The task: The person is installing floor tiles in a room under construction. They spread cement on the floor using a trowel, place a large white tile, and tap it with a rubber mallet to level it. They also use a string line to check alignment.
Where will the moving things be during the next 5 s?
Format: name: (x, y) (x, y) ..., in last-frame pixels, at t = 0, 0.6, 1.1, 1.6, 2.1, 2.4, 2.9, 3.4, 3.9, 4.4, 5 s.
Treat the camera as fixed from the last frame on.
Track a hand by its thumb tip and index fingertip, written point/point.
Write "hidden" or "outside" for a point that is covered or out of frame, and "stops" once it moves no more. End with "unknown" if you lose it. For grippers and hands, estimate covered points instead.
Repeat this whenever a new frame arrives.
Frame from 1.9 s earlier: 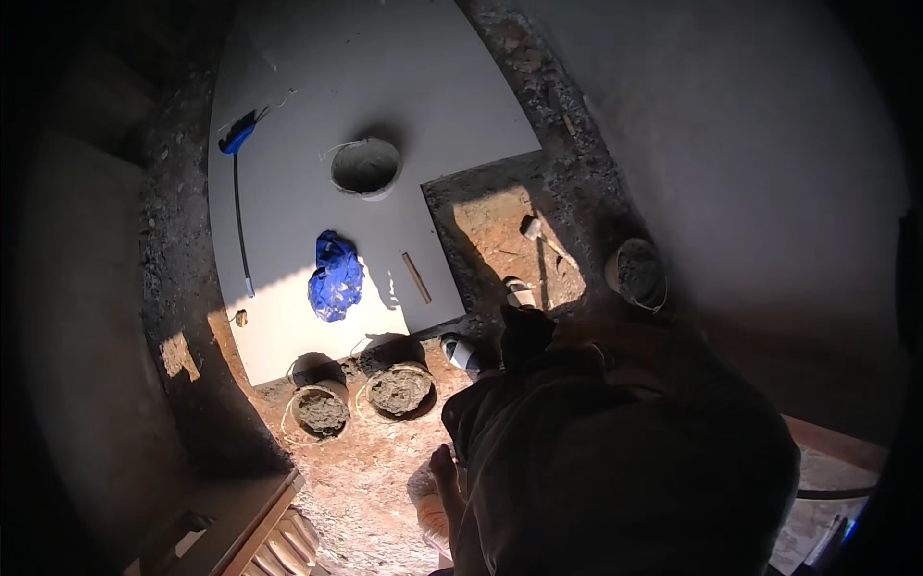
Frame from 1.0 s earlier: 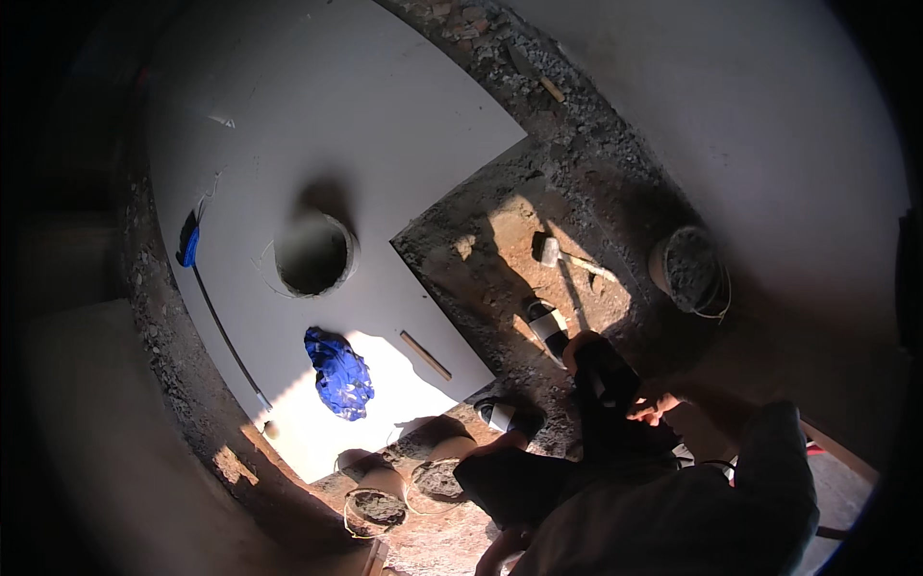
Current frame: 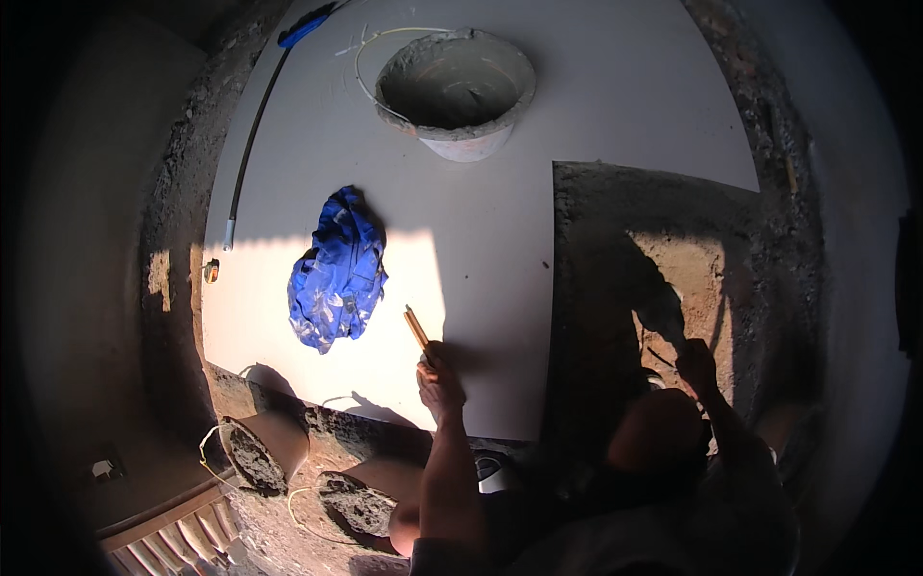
rubber mallet: (672, 331) (479, 317) (465, 321) (428, 319) (435, 316) (504, 296) (695, 235) (617, 135) (614, 137) (610, 131) (625, 135)
wooden stick: (424, 343) (400, 369) stops
left hand: (439, 357)/(431, 365) (458, 352)/(432, 341) (461, 351)/(426, 349) (456, 344)/(424, 344) (481, 370)/(456, 359) (490, 302)/(472, 291) (573, 173)/(543, 148) (561, 168)/(532, 150) (575, 176)/(551, 156) unknown
right hand: (681, 357)/(687, 343) (543, 345)/(545, 327) (539, 336)/(533, 319) (505, 340)/(502, 326) (507, 330)/(509, 322) (591, 335)/(594, 311) (687, 279)/(692, 264) (647, 188)/(653, 185) (639, 186)/(652, 176) (633, 175)/(640, 162) (646, 189)/(654, 183)

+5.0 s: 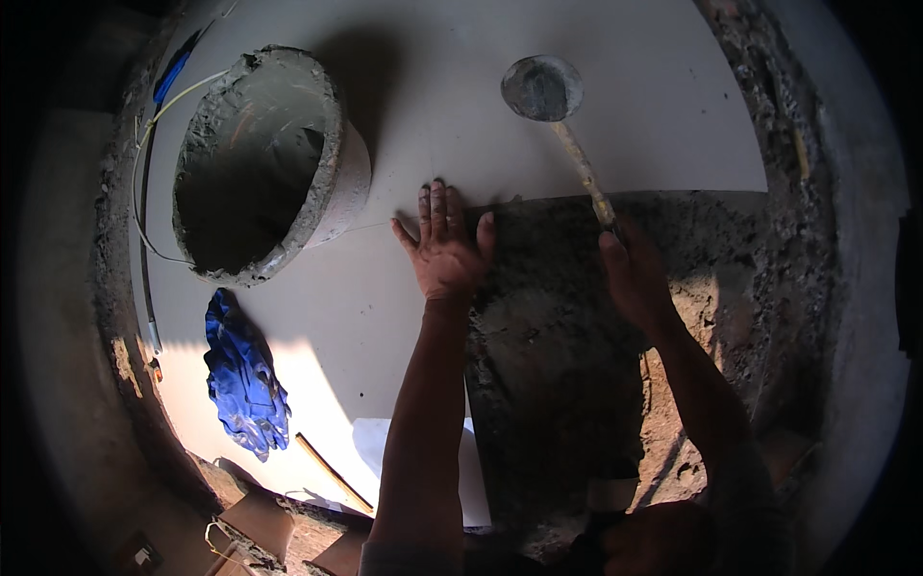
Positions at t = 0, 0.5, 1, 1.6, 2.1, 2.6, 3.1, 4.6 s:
rubber mallet: (562, 132) (716, 129) (611, 146) (589, 131) (631, 269) (372, 416) (364, 441) (364, 441)
left hand: (488, 219)/(444, 189) (482, 217)/(444, 190) (476, 216)/(443, 191) (479, 216)/(442, 187) (496, 259)/(463, 221) (338, 460)/(315, 473) (327, 444)/(307, 452) (461, 391)/(421, 362)
right hand: (600, 240)/(613, 215) (655, 231)/(666, 217) (628, 238)/(645, 227) (618, 227)/(633, 211) (640, 341)/(649, 327) (455, 422)/(453, 403) (508, 452)/(516, 438) (779, 160)/(792, 164)

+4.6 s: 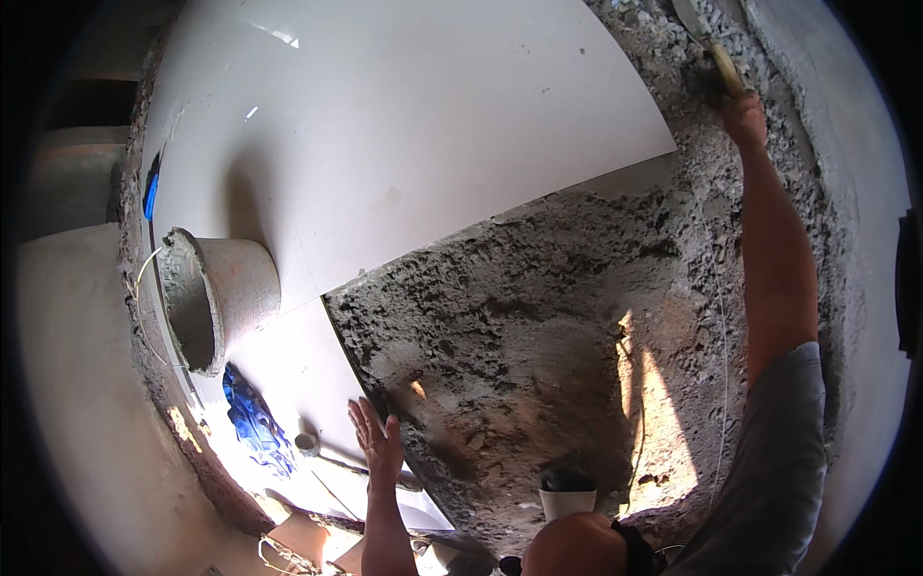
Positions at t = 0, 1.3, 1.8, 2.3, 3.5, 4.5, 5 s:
trowel with wooden handle: (711, 45) (344, 360) (342, 331) (676, 219) (747, 219) (580, 348) (531, 318)
left hand: (393, 420)/(360, 400) (370, 399)/(343, 389) stops
right hand: (719, 92)/(739, 91) (435, 365)/(443, 328) (402, 335)/(417, 310) (723, 243)/(728, 217) (768, 248)/(783, 252) (627, 367)/(645, 347) (579, 344)/(599, 329)

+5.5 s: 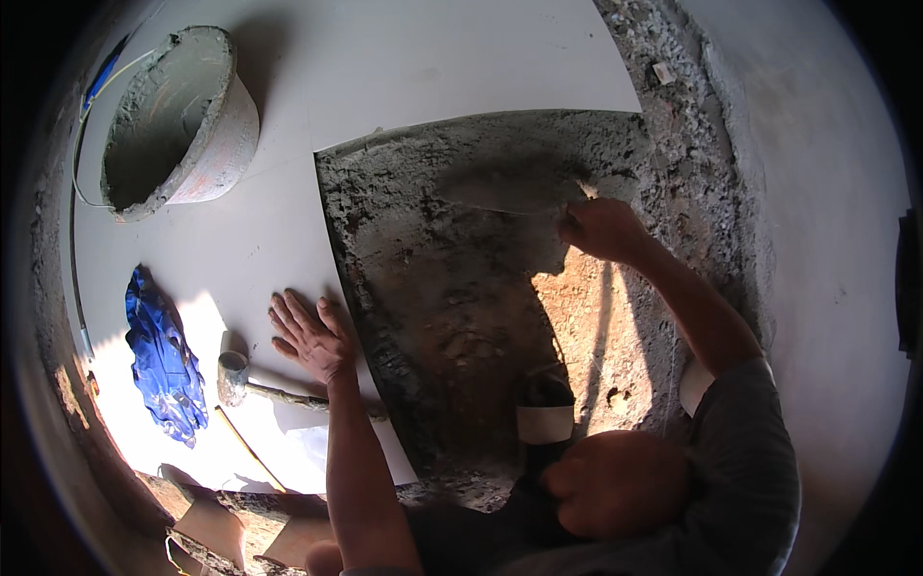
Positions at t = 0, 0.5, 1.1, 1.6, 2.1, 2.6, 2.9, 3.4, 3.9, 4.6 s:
trowel with wooden handle: (526, 199) (418, 149) (447, 281) (443, 290) (423, 237) (446, 316) (470, 268) (523, 283) (558, 294) (618, 419)
left hand: (321, 302)/(283, 293) (324, 301)/(286, 293) (325, 321)/(298, 301) (335, 382)/(306, 365) (353, 392)/(323, 377) (348, 391)/(325, 376) (345, 401)/(320, 386) (277, 426)/(260, 413) (187, 516)/(177, 499) (260, 364)/(262, 329)
right hand: (560, 226)/(577, 216) (457, 194)/(478, 184) (491, 286)/(505, 275) (491, 294)/(508, 282) (468, 263)/(488, 252) (503, 341)/(505, 334) (492, 324)/(505, 310) (558, 349)/(566, 332) (577, 349)/(589, 351) (603, 470)/(615, 467)

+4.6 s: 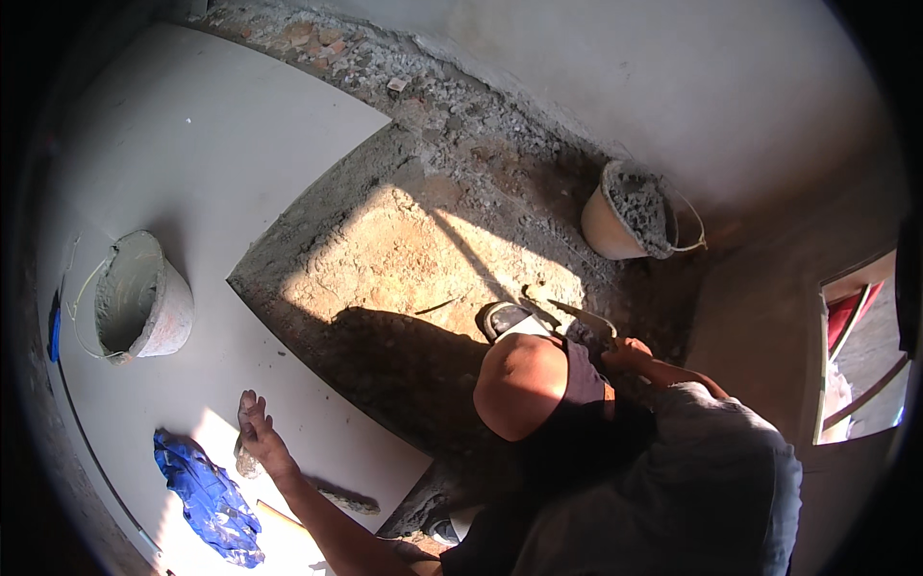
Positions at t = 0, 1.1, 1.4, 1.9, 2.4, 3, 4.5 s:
trowel with wooden handle: (570, 311) hidden hidden (570, 331) stops
white mortar bucket: (629, 213) (629, 213) (629, 213) (629, 213) (629, 233) (608, 205) (466, 249)
left hand: (247, 406)/(245, 397) (436, 387)/(423, 395) (503, 341)/(500, 340) (462, 333)/(458, 335) (550, 231)/(545, 242) (539, 225)/(563, 248) (425, 313)/(422, 316)
right hand: (602, 357)/(615, 349) (550, 299)/(546, 285) (546, 329)/(536, 325) (711, 246)/(701, 247) (685, 222)/(678, 232) (662, 180)/(665, 194) (478, 172)/(480, 185)

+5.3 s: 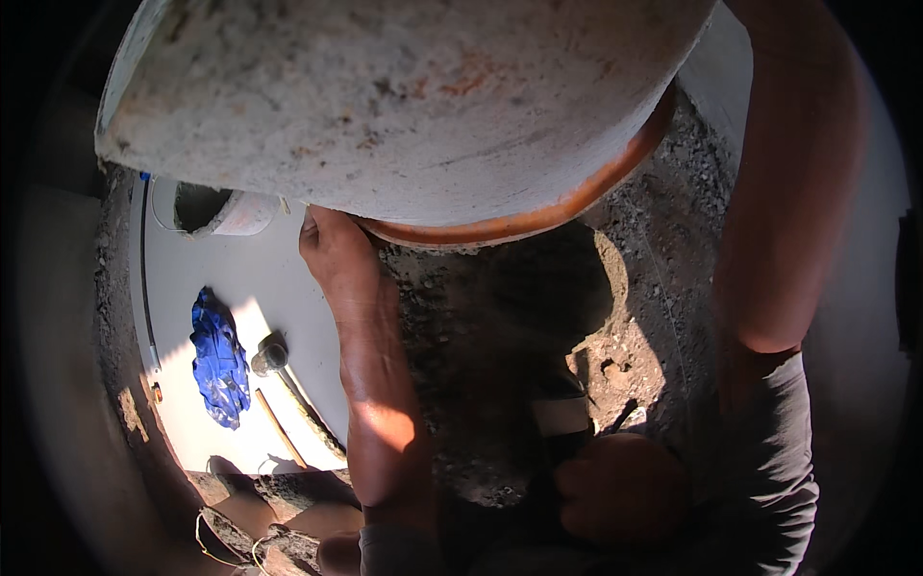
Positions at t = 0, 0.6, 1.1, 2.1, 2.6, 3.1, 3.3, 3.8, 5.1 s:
trowel with wooden handle: (620, 419) (620, 419) (620, 419) (620, 419) (620, 419) (620, 419) (620, 419) (639, 479) (627, 315)
white mortar bucket: (411, 108) (406, 161) (326, 151) outside hidden hidden hidden hidden hidden
left hand: (328, 207)/(348, 195) (359, 296)/(387, 295) (164, 339)/(182, 317) outside (192, 420)/(166, 405) (280, 350)/(261, 332) (296, 347)/(280, 330) (336, 345)/(307, 321) (335, 327)/(308, 319)

